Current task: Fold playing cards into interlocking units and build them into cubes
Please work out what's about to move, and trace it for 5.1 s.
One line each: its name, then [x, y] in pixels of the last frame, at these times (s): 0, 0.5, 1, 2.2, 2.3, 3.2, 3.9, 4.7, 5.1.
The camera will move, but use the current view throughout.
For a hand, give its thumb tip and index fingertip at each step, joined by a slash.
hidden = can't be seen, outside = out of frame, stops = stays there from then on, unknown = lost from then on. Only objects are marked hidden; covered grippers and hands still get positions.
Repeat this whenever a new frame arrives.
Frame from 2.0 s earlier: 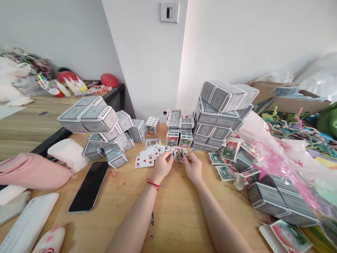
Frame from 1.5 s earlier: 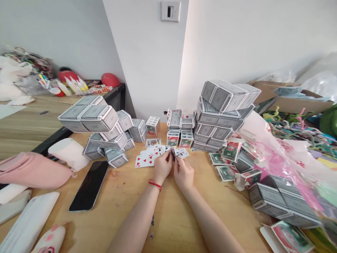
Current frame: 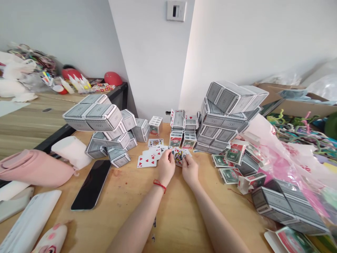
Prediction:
left hand: [172, 155]/[174, 151] [173, 160]/[176, 153] [177, 160]/[180, 157] [175, 160]/[178, 154] [177, 160]/[179, 152] [178, 157]/[180, 156] [175, 154]/[175, 158] [173, 153]/[174, 150] [172, 153]/[175, 148]
right hand: [185, 160]/[182, 163] [186, 158]/[185, 161] [191, 158]/[188, 158] [186, 157]/[186, 162] [187, 157]/[186, 159] [184, 158]/[185, 162] [182, 159]/[183, 153] [182, 158]/[181, 154] [181, 158]/[179, 151]

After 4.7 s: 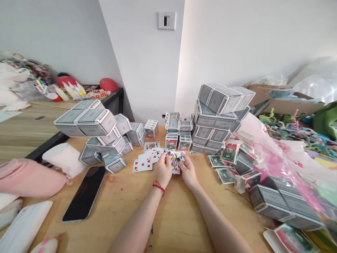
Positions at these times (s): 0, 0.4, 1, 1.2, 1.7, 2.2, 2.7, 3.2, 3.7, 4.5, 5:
colorful face playing card: [175, 163] [175, 162] [176, 161] [176, 161] [176, 162] [177, 162] [178, 163] [178, 165] [180, 165] [176, 171] [175, 167]
left hand: [169, 156]/[170, 152] [168, 155]/[170, 151] [169, 157]/[169, 153] [170, 157]/[170, 152] [170, 157]/[170, 153] [173, 157]/[173, 155] [173, 158]/[174, 158] [173, 159]/[176, 158] [173, 160]/[176, 161] [172, 162]/[177, 162] [177, 158]/[178, 158]
right hand: [178, 161]/[177, 156] [177, 161]/[175, 153] [180, 160]/[182, 153] [180, 160]/[181, 154] [180, 160]/[182, 154] [181, 159]/[181, 155] [181, 159]/[180, 156] [182, 160]/[181, 158] [182, 162]/[183, 160] [179, 163]/[177, 164] [179, 159]/[174, 161]

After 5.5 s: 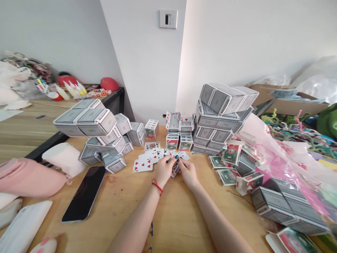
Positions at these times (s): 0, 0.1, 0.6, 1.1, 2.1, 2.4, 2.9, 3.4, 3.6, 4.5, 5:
colorful face playing card: [175, 167] [175, 167] [177, 168] [174, 168] [174, 160] [175, 162] [177, 166] [177, 165] [179, 161] [177, 165] [177, 165]
left hand: [176, 157]/[175, 164] [176, 157]/[174, 165] [173, 158]/[175, 164] [174, 156]/[174, 164] [169, 155]/[170, 158] [170, 156]/[172, 156] [175, 157]/[178, 159] [172, 155]/[176, 157] [174, 158]/[176, 160] [171, 160]/[174, 158] [171, 160]/[173, 159]
right hand: [178, 160]/[174, 165] [178, 160]/[175, 166] [177, 163]/[172, 162] [177, 164]/[174, 171] [180, 160]/[179, 163] [181, 159]/[179, 162] [179, 160]/[177, 162] [180, 161]/[179, 159] [183, 159]/[183, 157] [180, 162]/[180, 159] [179, 162]/[180, 161]

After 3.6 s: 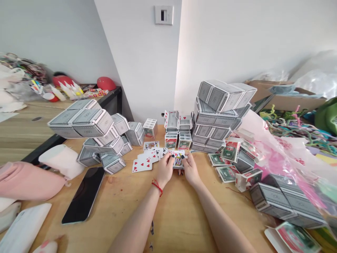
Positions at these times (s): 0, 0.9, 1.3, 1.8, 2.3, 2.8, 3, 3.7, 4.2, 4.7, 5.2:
colorful face playing card: [178, 160] [176, 164] [176, 164] stops
right hand: [182, 157]/[182, 156] [179, 161]/[179, 158] [178, 161]/[179, 160] [178, 161]/[180, 161] [179, 160]/[179, 162] [178, 163]/[178, 163] [180, 159]/[179, 160] [175, 162]/[171, 166] [175, 162]/[173, 169] [174, 164]/[169, 167] [174, 164]/[171, 164]

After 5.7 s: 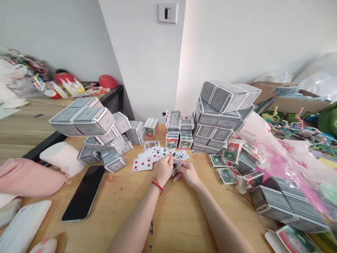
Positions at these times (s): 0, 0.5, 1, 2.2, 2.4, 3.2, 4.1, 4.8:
colorful face playing card: [175, 168] [176, 171] [176, 169] [174, 166] [179, 157] [177, 163] [180, 157] [177, 160]
left hand: [173, 157]/[175, 164] [176, 157]/[178, 165] [175, 156]/[180, 160] [169, 152]/[176, 157] [171, 153]/[177, 158] [173, 156]/[171, 167] [177, 157]/[175, 167] [174, 156]/[172, 164]
right hand: [174, 164]/[172, 168] [175, 160]/[171, 165] [176, 160]/[171, 159] [177, 160]/[173, 158] [184, 157]/[181, 155] [181, 157]/[181, 171] [182, 156]/[184, 165] [182, 158]/[182, 168]

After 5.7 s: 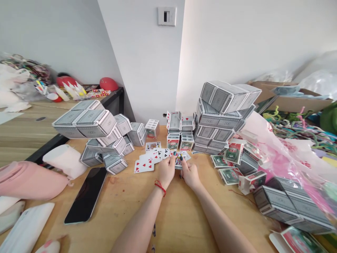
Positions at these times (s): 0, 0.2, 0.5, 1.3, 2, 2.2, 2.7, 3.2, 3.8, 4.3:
left hand: [175, 155]/[172, 167] [177, 157]/[175, 168] [175, 156]/[173, 168] [175, 158]/[176, 160] [176, 159]/[177, 162] [175, 158]/[177, 160] [175, 156]/[178, 158] [180, 160]/[181, 156] [174, 160]/[178, 152] [174, 158]/[176, 154]
right hand: [182, 158]/[182, 176] [184, 157]/[183, 172] [183, 158]/[183, 170] [181, 159]/[181, 163] [183, 159]/[181, 158] [182, 159]/[180, 162] [186, 157]/[184, 163] [187, 157]/[183, 158] [181, 162]/[177, 156] [182, 160]/[178, 157]

